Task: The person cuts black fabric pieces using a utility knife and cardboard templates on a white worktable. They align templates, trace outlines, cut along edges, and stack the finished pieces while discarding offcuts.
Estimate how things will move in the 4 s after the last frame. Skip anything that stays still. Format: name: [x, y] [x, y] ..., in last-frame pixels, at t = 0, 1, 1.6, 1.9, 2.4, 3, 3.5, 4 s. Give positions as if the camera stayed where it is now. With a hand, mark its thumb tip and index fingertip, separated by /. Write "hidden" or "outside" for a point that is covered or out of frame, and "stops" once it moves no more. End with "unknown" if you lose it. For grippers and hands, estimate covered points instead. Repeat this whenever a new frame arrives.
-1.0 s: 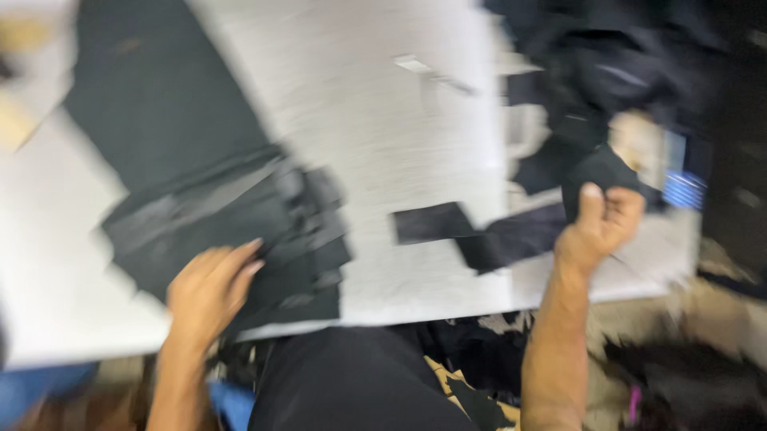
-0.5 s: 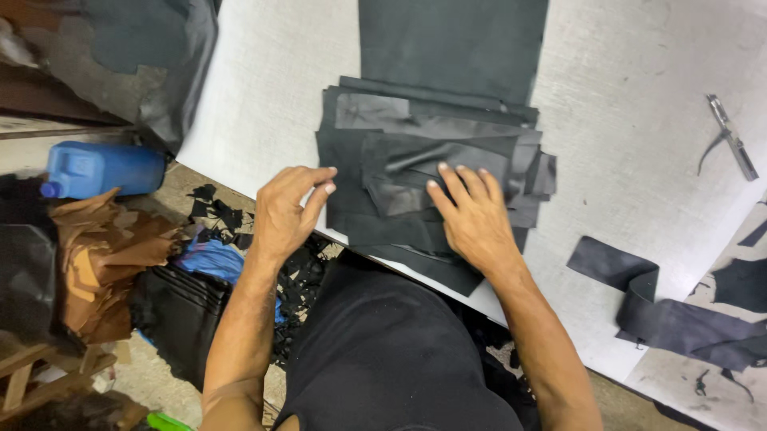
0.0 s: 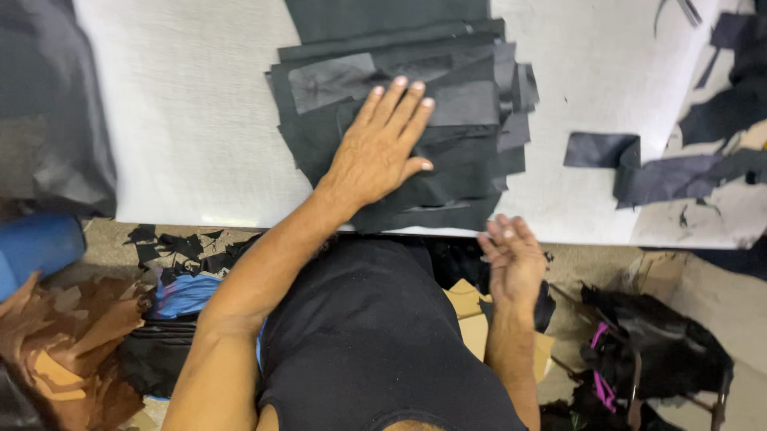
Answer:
stack of black fabric pieces: [395, 126] [392, 71] [421, 79] [427, 78] [421, 57] [393, 48] [391, 131] [395, 114]
left hand: [431, 174]/[428, 104] [437, 156]/[442, 91] [443, 172]/[435, 107] [435, 198]/[443, 129] [432, 96]/[437, 75] [413, 123]/[396, 46] [395, 187]/[393, 143] [404, 181]/[389, 132]
right hand: [509, 232]/[512, 218] [471, 179]/[477, 188] [471, 183]/[496, 181] [482, 167]/[479, 166] [435, 152]/[431, 125] [435, 131]/[415, 71] [434, 182]/[407, 121] [413, 177]/[401, 117]

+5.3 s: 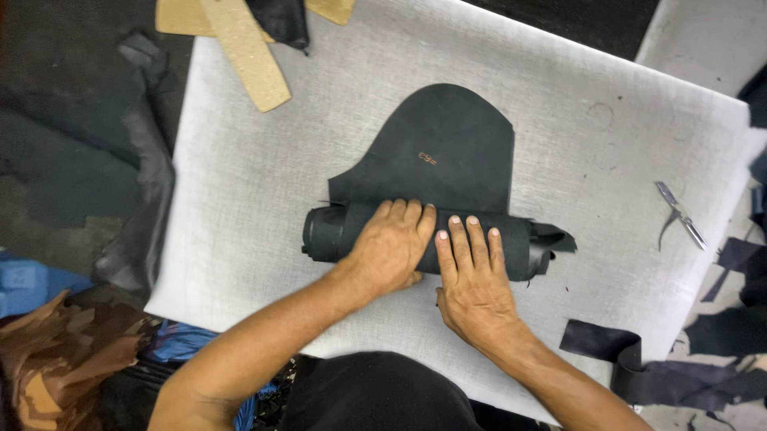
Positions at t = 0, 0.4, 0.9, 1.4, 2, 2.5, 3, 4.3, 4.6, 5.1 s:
stack of black fabric pieces: [431, 237] [446, 207] [469, 175] [492, 298] [634, 252] [623, 240] [619, 248] [404, 215] [401, 211] [409, 211]
long wide black fabric strip: [647, 374] [647, 374] [647, 374] [647, 374] outside outside hidden hidden hidden hidden
left hand: [417, 269]/[426, 210] [430, 237]/[448, 184] [474, 239]/[458, 206] [446, 285]/[467, 260] [657, 271]/[608, 227] [644, 259]/[593, 218] [617, 275]/[581, 209] [401, 234]/[377, 190] [397, 229]/[375, 188] [398, 223]/[375, 184]
right hand: [444, 281]/[440, 223] [456, 243]/[454, 170] [488, 202]/[488, 149] [556, 364]/[533, 276] outside outside [756, 286]/outside unknown

